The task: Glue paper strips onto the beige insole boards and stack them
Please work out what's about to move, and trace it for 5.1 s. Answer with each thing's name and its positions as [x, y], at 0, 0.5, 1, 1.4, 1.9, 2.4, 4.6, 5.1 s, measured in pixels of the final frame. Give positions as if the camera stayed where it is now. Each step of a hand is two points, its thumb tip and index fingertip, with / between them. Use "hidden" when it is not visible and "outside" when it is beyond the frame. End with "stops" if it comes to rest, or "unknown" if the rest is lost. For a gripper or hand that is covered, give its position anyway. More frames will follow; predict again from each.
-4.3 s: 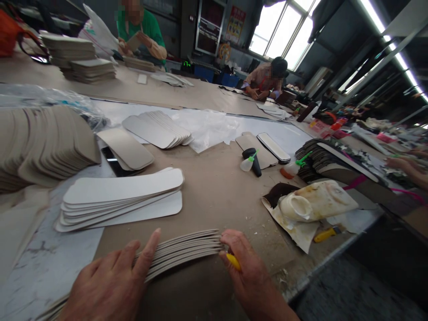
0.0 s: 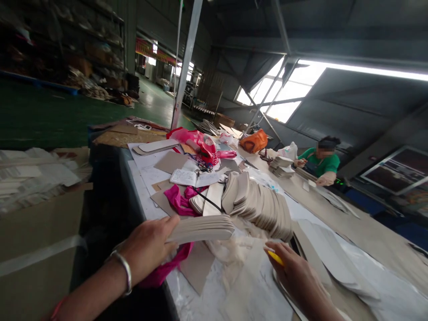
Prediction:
yellow-handled glue brush: [276, 258] outside outside outside outside outside [338, 265] outside
stack of long beige insole boards: [197, 230] [219, 233] [217, 237] [217, 230] stops
stack of white-faced insole boards: [334, 259] [334, 259] [334, 259] [334, 259] [339, 319] outside hidden outside
left hand: [173, 243]/[180, 231] [232, 233]/[226, 229] [231, 238]/[232, 219] [261, 255]/[257, 240] [292, 271]/[283, 269] [317, 308]/[301, 285] unknown
right hand: [270, 254]/[263, 248] outside outside outside outside outside [346, 275]/[341, 274] outside

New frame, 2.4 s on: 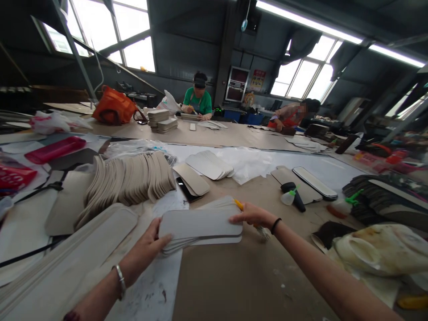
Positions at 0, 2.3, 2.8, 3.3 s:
yellow-handled glue brush: [240, 206] [205, 173] [241, 256] [269, 246]
stack of white-faced insole boards: [199, 226] hidden [213, 267] [223, 270]
right hand: [229, 221]/[230, 216] [209, 175]/[209, 176] [243, 262]/[242, 263] [257, 263]/[255, 247]

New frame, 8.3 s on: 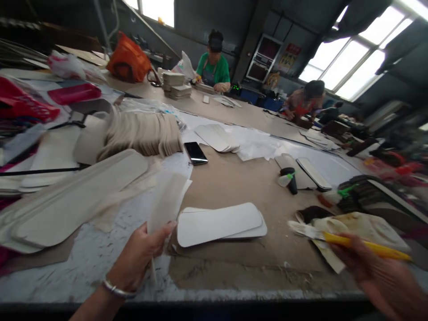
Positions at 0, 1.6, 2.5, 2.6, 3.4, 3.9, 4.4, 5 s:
yellow-handled glue brush: [348, 242] [280, 219] [266, 226] [279, 225] [265, 231] [217, 236] [222, 234] [223, 237]
bundle of translucent paper strips: [165, 205] [175, 207] [175, 207] [176, 207] [168, 205] [191, 227] [185, 236] [181, 234]
left hand: [175, 223]/[166, 228] [181, 226]/[171, 244] [184, 225]/[177, 239] [183, 226]/[176, 240] [172, 222]/[175, 232] [198, 251]/[196, 246] [198, 245]/[192, 235] [194, 245]/[191, 248]
right hand: [335, 231]/[334, 229] [275, 214]/[274, 215] [262, 222]/[260, 221] [272, 220]/[271, 221] [261, 221]/[250, 224] [196, 233]/[199, 246] [198, 233]/[204, 245] [202, 229]/[204, 237]

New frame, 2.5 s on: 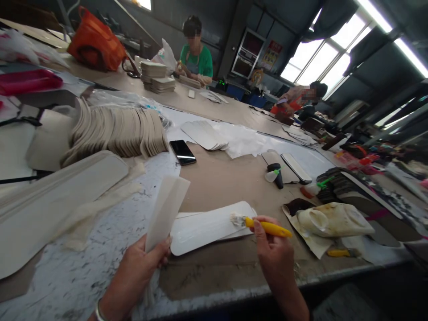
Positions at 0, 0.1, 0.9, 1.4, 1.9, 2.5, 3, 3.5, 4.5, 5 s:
yellow-handled glue brush: [261, 226] [273, 224] [262, 235] [213, 245] [218, 242] [220, 245] [219, 240] [249, 245] [201, 212] [247, 214]
bundle of translucent paper strips: [165, 214] [166, 214] [157, 215] [184, 239] [178, 249] [173, 247] [173, 260] [136, 286] [149, 242] [154, 227]
single translucent paper strip: hidden hidden hidden hidden hidden hidden [197, 243] [222, 247] [219, 229] [209, 227]
left hand: [176, 234]/[169, 248] [175, 235]/[168, 249] [162, 235]/[166, 243] [193, 267]/[191, 257] [193, 258]/[186, 245] [189, 258]/[185, 260] [188, 257]/[198, 242] [147, 247]/[155, 244] unknown
right hand: [256, 222]/[255, 221] [267, 220]/[265, 220] [258, 226]/[246, 228] [190, 246]/[194, 258] [192, 244]/[199, 255] [196, 240]/[199, 246] [196, 239]/[200, 248] [229, 231]/[230, 230] [196, 221]/[203, 229] [243, 218]/[246, 223]

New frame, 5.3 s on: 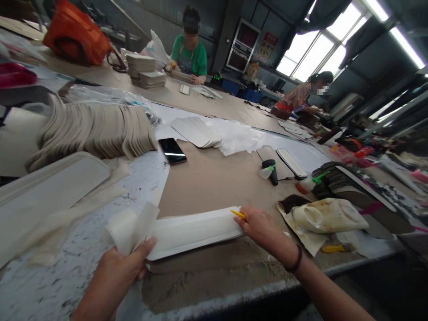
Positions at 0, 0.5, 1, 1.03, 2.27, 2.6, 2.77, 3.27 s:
yellow-handled glue brush: [239, 215] [237, 215] [262, 215] [262, 215] [260, 174] [225, 219] [202, 227] [203, 228]
bundle of translucent paper strips: [133, 233] [132, 228] [123, 237] [121, 240] [116, 212] [138, 229] [134, 232] [134, 230]
white-faced insole board: [195, 234] [195, 234] [196, 235] [199, 235] [192, 194] stops
single translucent paper strip: [195, 231] [190, 234] [196, 233] [198, 233] [192, 194] stops
right hand: [237, 216]/[240, 220] [236, 217]/[239, 220] [247, 210]/[252, 224] [246, 212]/[253, 226] [245, 171]/[248, 183] [235, 197]/[217, 211] [208, 209]/[203, 216] [198, 219]/[204, 221]

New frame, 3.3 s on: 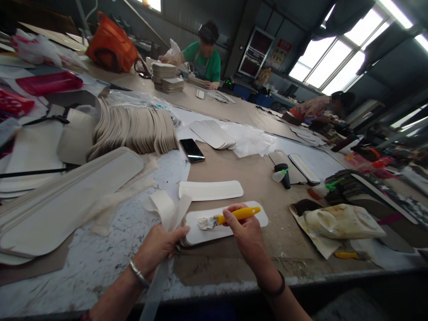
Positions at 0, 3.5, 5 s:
yellow-handled glue brush: [229, 217] [217, 210] [249, 209]
bundle of translucent paper strips: [170, 214] [162, 224] [159, 221]
single translucent paper strip: hidden [234, 234] [214, 224]
left hand: [192, 225]/[182, 236] [189, 226]/[181, 224] [184, 226]/[173, 232]
right hand: [226, 208]/[228, 212] [211, 223]/[220, 226] [249, 214]/[251, 216]

